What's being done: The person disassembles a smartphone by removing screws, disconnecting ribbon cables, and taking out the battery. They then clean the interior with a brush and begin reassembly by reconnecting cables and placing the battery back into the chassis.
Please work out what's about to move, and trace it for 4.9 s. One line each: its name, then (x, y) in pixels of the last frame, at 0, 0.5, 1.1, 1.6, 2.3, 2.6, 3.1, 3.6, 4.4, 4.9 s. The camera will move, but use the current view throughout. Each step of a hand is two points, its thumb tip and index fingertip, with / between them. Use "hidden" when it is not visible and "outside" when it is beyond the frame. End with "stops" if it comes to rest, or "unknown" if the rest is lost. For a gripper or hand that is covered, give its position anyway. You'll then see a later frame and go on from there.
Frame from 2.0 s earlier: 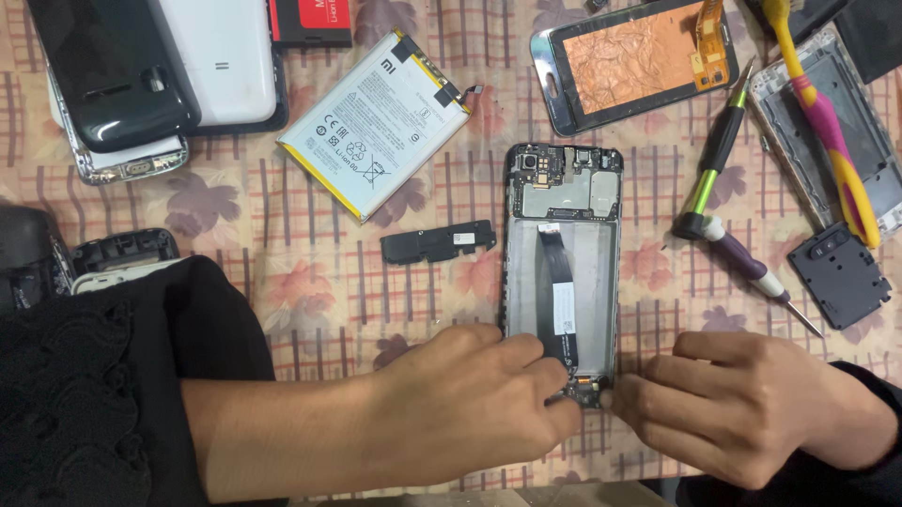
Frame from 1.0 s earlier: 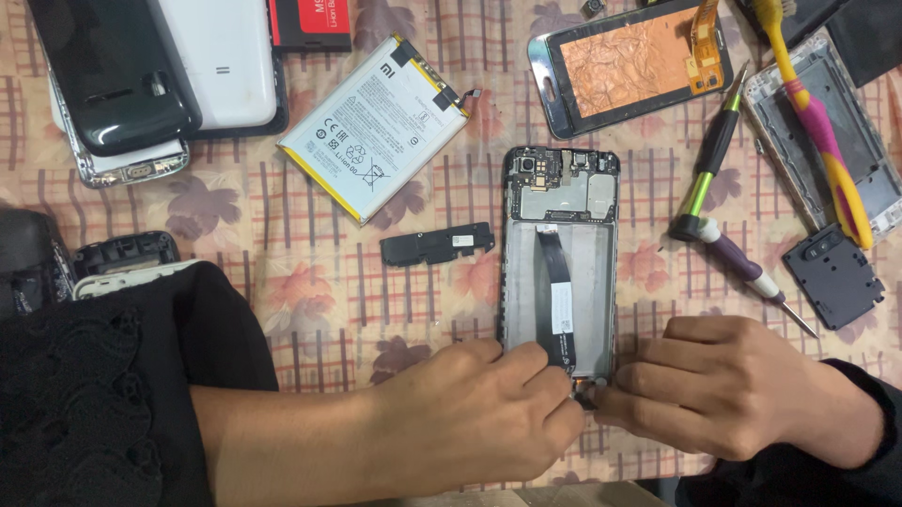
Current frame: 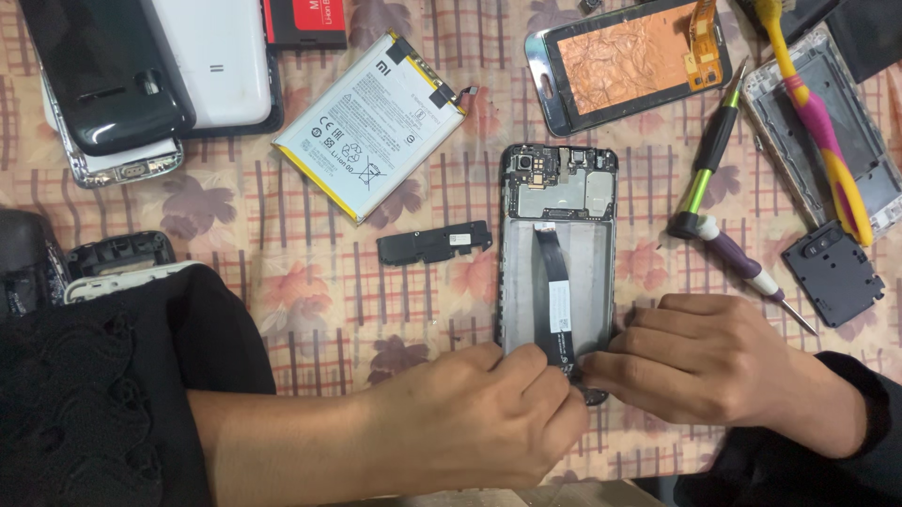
black ribbon cable with white label: (558, 299) (558, 299) (558, 299) (558, 299) (558, 299) (558, 299) (558, 299) (558, 299) (558, 299) (579, 347)
left hand: (534, 417)/(520, 404) (524, 417)/(508, 407) (515, 420)/(486, 415) (521, 439)/(496, 412) (518, 450)/(531, 396) (517, 451)/(538, 393) (519, 446)/(541, 392) (516, 455)/(537, 399) (537, 426)/(548, 362) (293, 199)/(412, 64)
right hand: (606, 371)/(593, 358) (609, 388)/(597, 369) (613, 394)/(594, 374) (624, 397)/(596, 373) (633, 395)/(596, 372) (633, 403)/(600, 371) (619, 392)/(602, 367) (625, 401)/(601, 382) (611, 384)/(596, 358) (606, 378)/(592, 334)

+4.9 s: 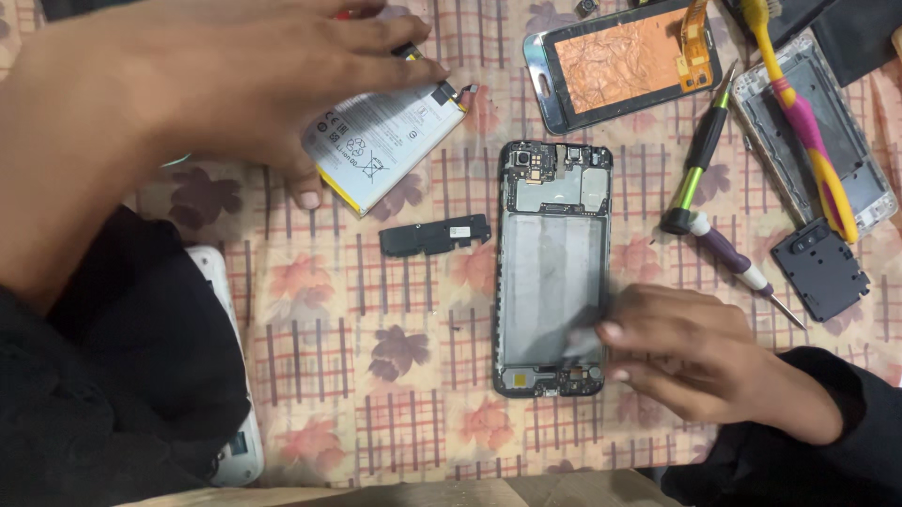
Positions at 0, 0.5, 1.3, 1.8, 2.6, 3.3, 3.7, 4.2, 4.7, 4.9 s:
white Mi battery with yellow edges: (378, 130) (522, 202) (548, 206) (547, 209) (545, 208) (551, 230) (565, 296) (576, 299) (567, 301) (569, 308)
black ribbon cable with white label: (582, 342) (589, 403) (583, 297) (582, 297) (581, 296) (564, 310) (627, 350) (617, 381) (581, 297) (575, 292)
left hand: (306, 189)/(427, 60) (476, 298)/(525, 107) (506, 308)/(524, 142) (505, 305)/(523, 143) (500, 308)/(514, 155) (522, 327)/(492, 195) (532, 389)/(533, 235) (536, 382)/(538, 252) (527, 324)/(514, 253) (493, 262)/(544, 210)
right hand: (608, 373)/(596, 328) (620, 415)/(605, 410) (595, 383)/(584, 362) (597, 386)/(595, 369) (614, 385)/(597, 360) (599, 392)/(578, 369) (631, 391)/(632, 373) (614, 404)/(613, 398) (594, 362)/(575, 310) (598, 351)/(574, 292)

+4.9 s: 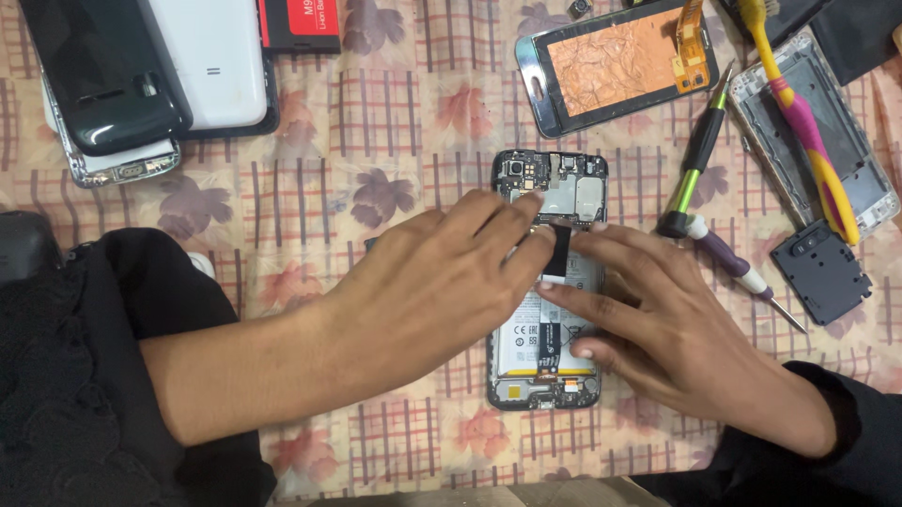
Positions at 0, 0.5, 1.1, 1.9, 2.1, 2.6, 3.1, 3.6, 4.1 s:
black ribbon cable with white label: (554, 294) (550, 299) (552, 304) (546, 306) (549, 307) (546, 304) (549, 302) (550, 307) (548, 313)
left hand: (473, 269)/(519, 216) (465, 244)/(537, 205) (491, 251)/(544, 216) (470, 233)/(529, 221) (476, 219)/(524, 221) (478, 236)/(535, 217) (473, 251)/(542, 216) (471, 251)/(541, 216) (472, 253)/(531, 206)
right hand: (580, 351)/(555, 295) (579, 350)/(550, 306) (578, 353)/(549, 309) (594, 303)/(598, 224) (591, 304)/(594, 227) (590, 292)/(594, 229) (582, 291)/(595, 228) (587, 306)/(594, 229) (613, 299)/(588, 233)

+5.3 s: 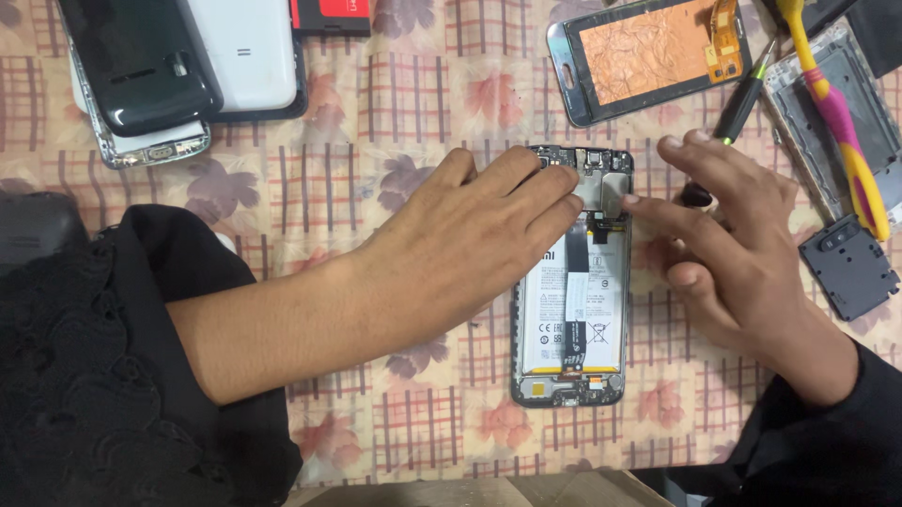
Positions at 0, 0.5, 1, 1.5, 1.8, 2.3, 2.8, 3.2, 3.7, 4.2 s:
black loudspeaker module with white sticker: hidden hidden (482, 210) (591, 387) (607, 380) (567, 322) (576, 321) stops
left hand: (501, 241)/(556, 194) (502, 249)/(568, 204) (376, 226)/(413, 185) (499, 396)/(517, 370) (549, 392)/(539, 384) (502, 366)/(542, 323) (503, 370)/(504, 340) (507, 371)/(509, 341) (560, 391)/(538, 373) (534, 399)/(528, 381)
right hand: (676, 263)/(633, 207) (633, 291)/(624, 231) (682, 231)/(682, 195) (663, 228)/(667, 206) (656, 240)/(663, 219) (611, 373)/(620, 357) (598, 377)/(612, 363) (603, 383)/(608, 365) (607, 384)/(626, 367) (610, 383)/(626, 366)

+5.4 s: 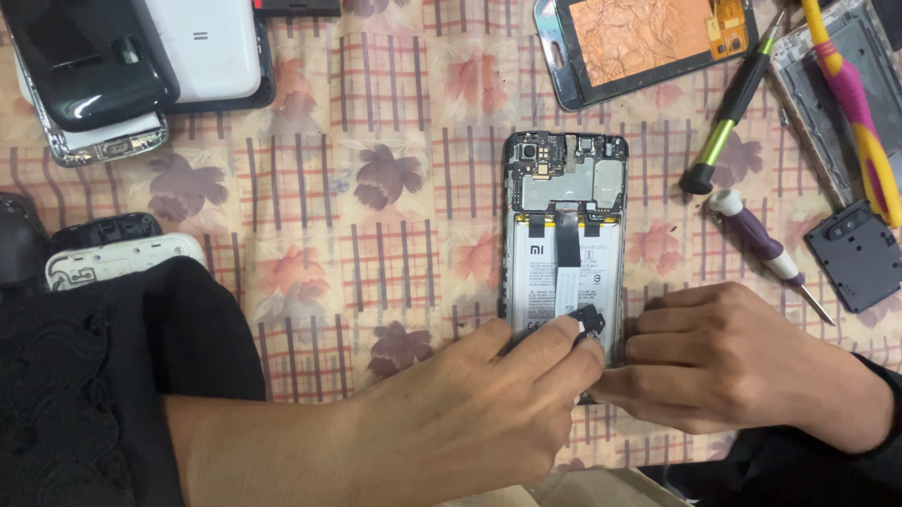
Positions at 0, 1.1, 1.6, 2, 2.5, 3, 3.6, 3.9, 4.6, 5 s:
black loudspeaker module with white sticker: (572, 321) (552, 334) (556, 325) (566, 322) (550, 332) (564, 323) (574, 328) (562, 325) (552, 317) (549, 336)
left hand: (529, 420)/(516, 399) (550, 417)/(562, 394) (533, 409)/(561, 386) (532, 409)/(564, 376) (540, 407)/(566, 374) (522, 406)/(507, 389) (540, 389)/(561, 368) (537, 398)/(568, 373) (528, 389)/(551, 361) (550, 432)/(578, 366)
right hand: (615, 399)/(613, 380) (637, 407)/(612, 388) (666, 379)/(640, 367) (651, 354)/(637, 351) (651, 363)/(630, 344) (642, 338)/(626, 325) (630, 335)/(617, 320) (627, 329)/(615, 315) (633, 349)/(606, 321) (641, 347)/(616, 326)

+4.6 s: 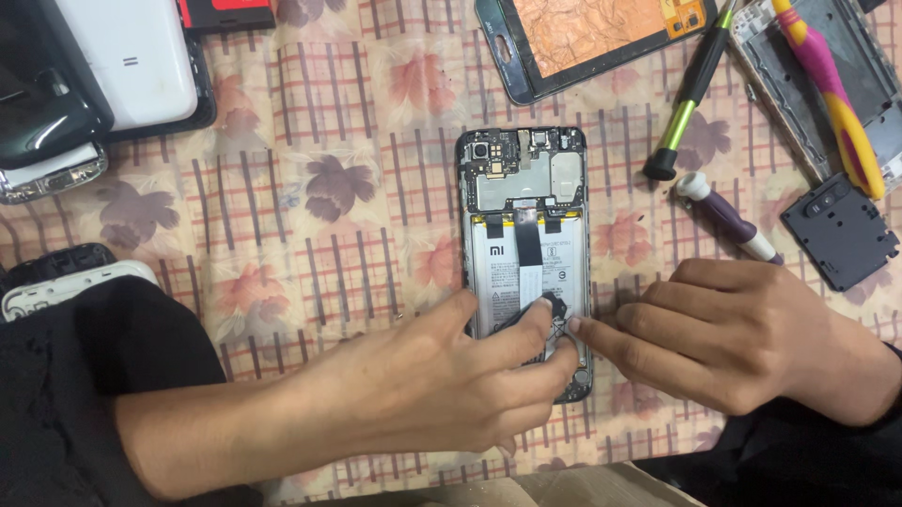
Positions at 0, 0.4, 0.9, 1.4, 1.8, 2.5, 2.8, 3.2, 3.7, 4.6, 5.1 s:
black loudspeaker module with white sticker: (528, 317) (525, 337) (551, 324) (545, 311) (516, 337) (513, 321) (511, 335) (539, 319) (539, 349) (538, 399) (552, 396)
left hand: (506, 392)/(529, 362) (529, 437)/(555, 367) (530, 429)/(556, 371) (531, 391)/(529, 380) (529, 412)/(543, 364) (521, 479)/(519, 368) (536, 443)/(532, 386) (544, 473)/(510, 395) (571, 382)/(547, 350) (553, 365)/(537, 334) (531, 403)/(521, 380)
right hand: (614, 345)/(584, 318) (622, 342)/(596, 322) (629, 339)/(620, 316) (619, 351)/(604, 315) (625, 339)/(605, 318) (619, 351)/(607, 302) (646, 324)/(630, 296) (606, 345)/(606, 319) (596, 366)/(585, 347) (626, 395)/(580, 383) (623, 400)/(579, 384)

